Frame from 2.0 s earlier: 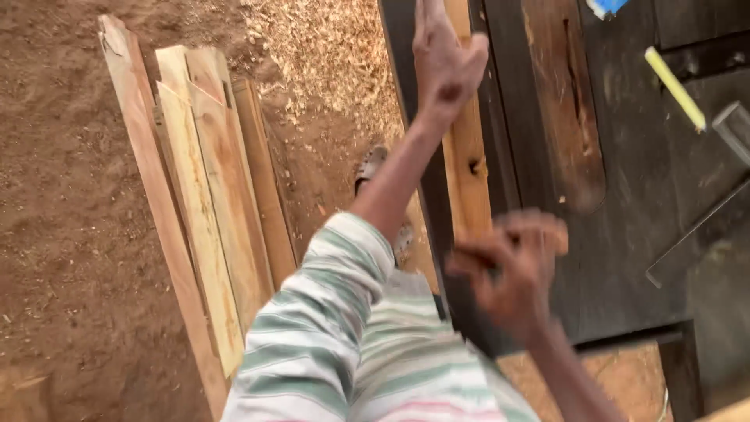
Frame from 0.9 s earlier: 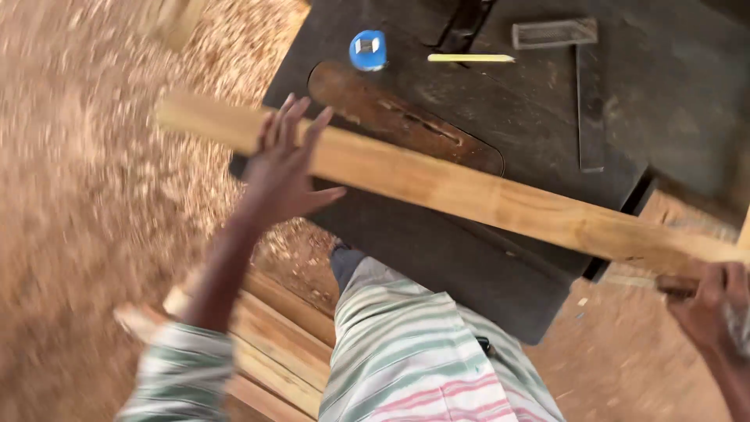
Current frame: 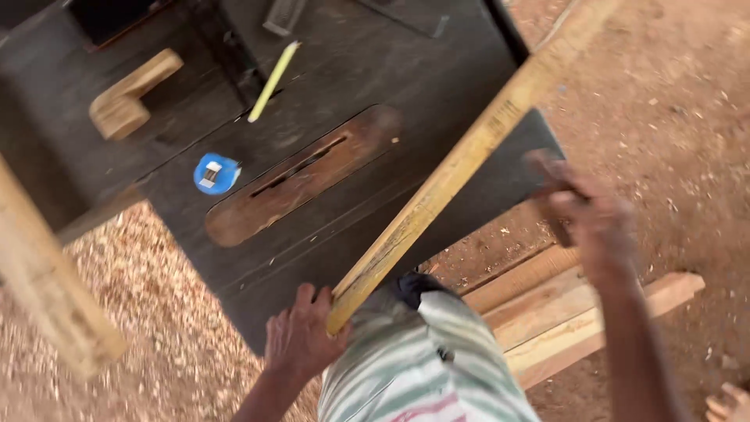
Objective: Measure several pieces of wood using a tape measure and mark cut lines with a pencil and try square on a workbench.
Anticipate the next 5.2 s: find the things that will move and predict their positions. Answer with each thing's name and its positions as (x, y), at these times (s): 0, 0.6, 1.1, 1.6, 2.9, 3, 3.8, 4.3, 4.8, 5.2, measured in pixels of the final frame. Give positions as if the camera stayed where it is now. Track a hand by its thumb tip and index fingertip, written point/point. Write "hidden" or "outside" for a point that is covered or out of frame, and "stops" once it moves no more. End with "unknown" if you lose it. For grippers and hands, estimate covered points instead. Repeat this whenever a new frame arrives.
golden-brown wooden plank with pencil marks: (475, 147) (449, 221) (443, 236) (443, 224) (411, 210) (408, 214) (398, 223) (389, 246) (357, 249) (330, 214)
reddish-brown stepped wooden gauge block: (557, 202) (415, 246) (405, 259) (393, 263) (512, 50) (492, 71) outside outside stops
yellow pencil: (273, 82) (273, 82) (273, 82) (273, 82) (273, 82) (273, 82) (273, 82) (273, 82) (273, 82) (260, 123)
left hand: (351, 319)/(331, 289) (398, 291)/(403, 220) (382, 302)/(382, 226) (383, 295)/(386, 221) (459, 135)/(457, 69) (463, 137)/(458, 66) (463, 134)/(462, 74) (500, 136)/(482, 98) (437, 255)/(369, 219) (374, 258)/(309, 234)
right hand: (560, 194)/(556, 159) (380, 226)/(417, 216) (378, 228)/(402, 226) (387, 212)/(406, 211) (472, 39)/(505, 23) (467, 48)/(498, 29) outside (568, 17)/(552, 13) (528, 37)/(536, 34) (258, 130)/(239, 123)

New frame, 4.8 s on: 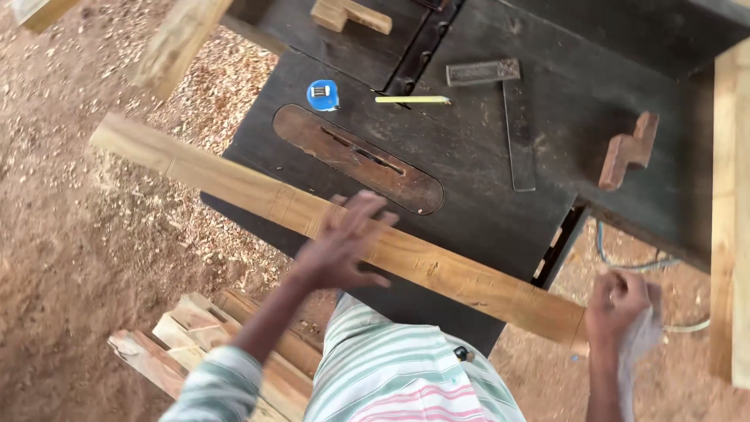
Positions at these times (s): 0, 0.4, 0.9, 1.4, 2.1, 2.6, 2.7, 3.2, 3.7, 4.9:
golden-brown wooden plank with pencil marks: (346, 232) (364, 195) (334, 226) (334, 226) (329, 199) (317, 209) (313, 225) (367, 286) (363, 270) (380, 262)
pale wooden plank: (734, 199) (734, 199) (734, 199) (734, 199) outside outside outside (730, 225) (736, 315) hidden
yellow pencil: (412, 100) (400, 101) (655, 155) outside outside (714, 390) (711, 382) (719, 381) (726, 379) (559, 360)
blue tape measure: (322, 95) (322, 95) (318, 113) (376, 92) stops
left hand: (394, 284)/(397, 213) (363, 235)/(358, 172) (329, 131)/(331, 84) (361, 105)/(343, 51) (418, 235)/(414, 194) (409, 263)/(398, 232) (403, 283)/(393, 253) (416, 336)/(411, 315) (415, 316)/(418, 295) (334, 267)/(300, 232)
right hand: (603, 271)/(608, 277) (423, 96)/(421, 80) (654, 186)/(640, 195) outside (698, 378)/(724, 350) (656, 360)/(715, 362) (650, 354)/(715, 355) (674, 324)/(675, 310) (684, 362)/(692, 360) (528, 393)/(542, 322)

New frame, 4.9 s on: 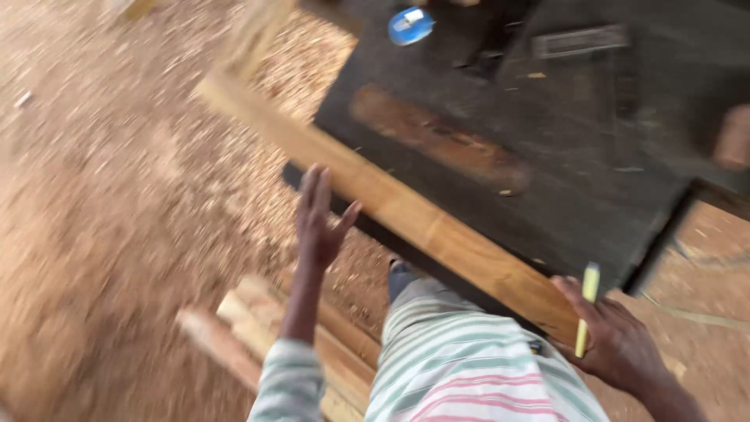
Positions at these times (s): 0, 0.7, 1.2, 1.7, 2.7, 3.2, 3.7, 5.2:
golden-brown wooden plank with pencil marks: (404, 219) (342, 220) (392, 234) (405, 235) (361, 218) stops
light wooden plank: hidden outside (675, 169) (495, 165) (431, 166) (427, 164) (416, 186) (409, 166)
yellow pencil: (586, 309) outside outside (686, 265) (727, 351) (715, 356) (678, 355) (678, 273)
left hand: (358, 206)/(326, 170) (370, 218)/(354, 183) (381, 203)/(368, 183) (334, 192)/(291, 168) (307, 92)/(303, 49) unknown
right hand: (550, 344)/(569, 274) outside unknown

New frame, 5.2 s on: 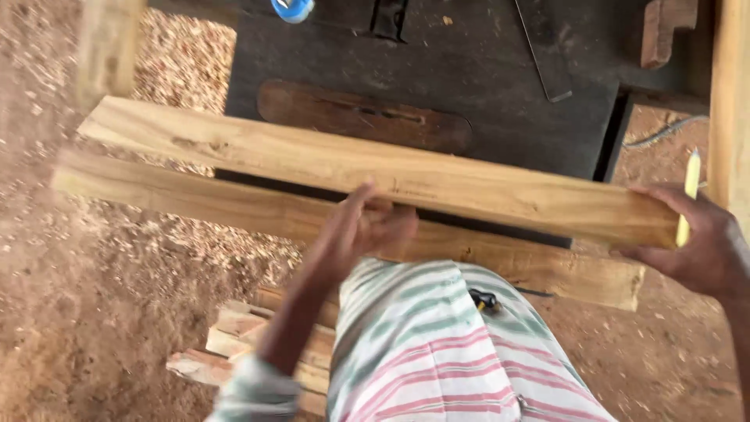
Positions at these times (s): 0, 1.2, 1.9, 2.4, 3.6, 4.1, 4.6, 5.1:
golden-brown wooden plank with pencil marks: (346, 229) (349, 221) (342, 216) (363, 208) stops
light wooden plank: (381, 172) (375, 173) (363, 174) (367, 173) (376, 162) stops
yellow pencil: (688, 197) (646, 259) (606, 199) (583, 101) outside (701, 245) outside (714, 243)
dark metal try square: (539, 41) (539, 41) (539, 41) (539, 41) (607, 194) (612, 191) stops
left hand: (360, 186)/(374, 201) (343, 246)/(355, 163) (369, 258)/(382, 164) (440, 270)/(466, 180) (599, 194)/(585, 132) (598, 201)/(599, 127) stops
right hand: (613, 250)/(634, 188) (635, 243)/(628, 230) (549, 209)/(568, 175) (507, 135)/(536, 101) (725, 271)/(718, 261) (703, 234)/(676, 218) outside (704, 222)/(690, 211)

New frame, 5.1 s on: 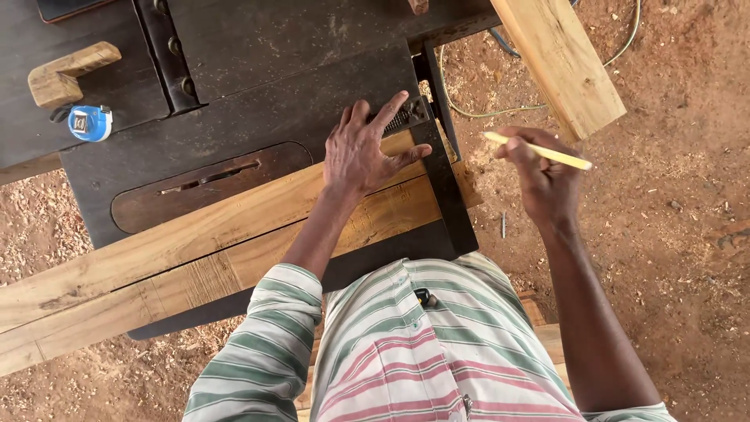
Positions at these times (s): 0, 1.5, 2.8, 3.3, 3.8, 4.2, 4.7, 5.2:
golden-brown wooden plank with pencil marks: (229, 270) (229, 270) (229, 270) (222, 274) (227, 266) (238, 256) stops
light wooden plank: (211, 230) (211, 230) (211, 230) (211, 230) (229, 217) (227, 211) stops
yellow pencil: (537, 150) (539, 183) (521, 189) (384, 170) (329, 163) (474, 134) (593, 137) (513, 117)
dark metal try square: (431, 147) (410, 160) (121, 327) (136, 334) (159, 316) (264, 192) (442, 134) (444, 138)
left hand: (429, 158)/(401, 95) (402, 167)/(376, 114) (120, 314)/(125, 323) (124, 320)/(126, 323) (142, 313)/(147, 330) (224, 196)/(183, 176) (438, 131)/(404, 90) (442, 140)/(407, 84)
right hand: (516, 137)/(507, 130) (513, 163)/(506, 157) (495, 173)/(509, 161) (377, 225)/(371, 152) (356, 256)/(335, 185) (437, 193)/(457, 121) (602, 116)/(577, 108) (492, 107)/(488, 96)

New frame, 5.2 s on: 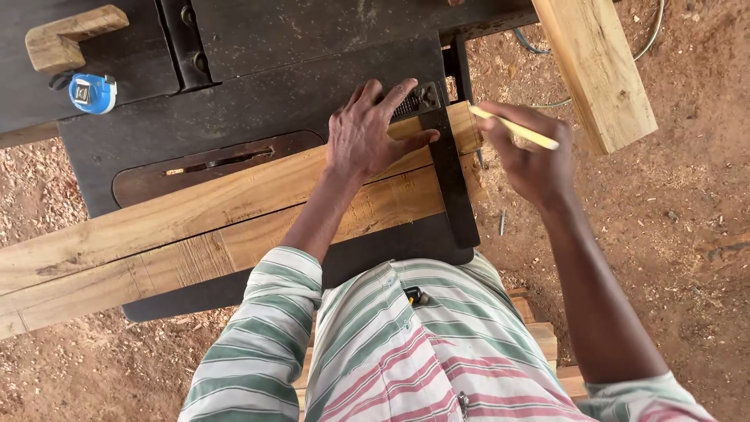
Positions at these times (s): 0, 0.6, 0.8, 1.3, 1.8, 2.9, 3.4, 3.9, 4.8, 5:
yellow pencil: (513, 128) (500, 178) (475, 106) (497, 74) (330, 173) (246, 185) (142, 213) (139, 235) (168, 231) (167, 229)
dark metal try square: (441, 141) (443, 139) (442, 140) (438, 142) (224, 186) (132, 216) (132, 216) (134, 215) (126, 219) (127, 212)
left hand: (439, 145)/(407, 82) (439, 149)/(410, 86) (439, 149)/(410, 85) (434, 152)/(404, 90) (203, 172)/(188, 143) (130, 234)/(98, 161) (135, 230)/(93, 161) (134, 230)/(99, 162) (122, 232)/(95, 168) (118, 218)/(96, 166)
right hand: (494, 115)/(489, 103) (477, 168)/(473, 160) (466, 129)/(482, 144) (466, 70)/(462, 67) (304, 193)/(321, 160) (225, 184)/(239, 145) (118, 210)/(121, 195) (116, 229)/(119, 216) (145, 228)/(150, 221) (144, 221)/(151, 213)

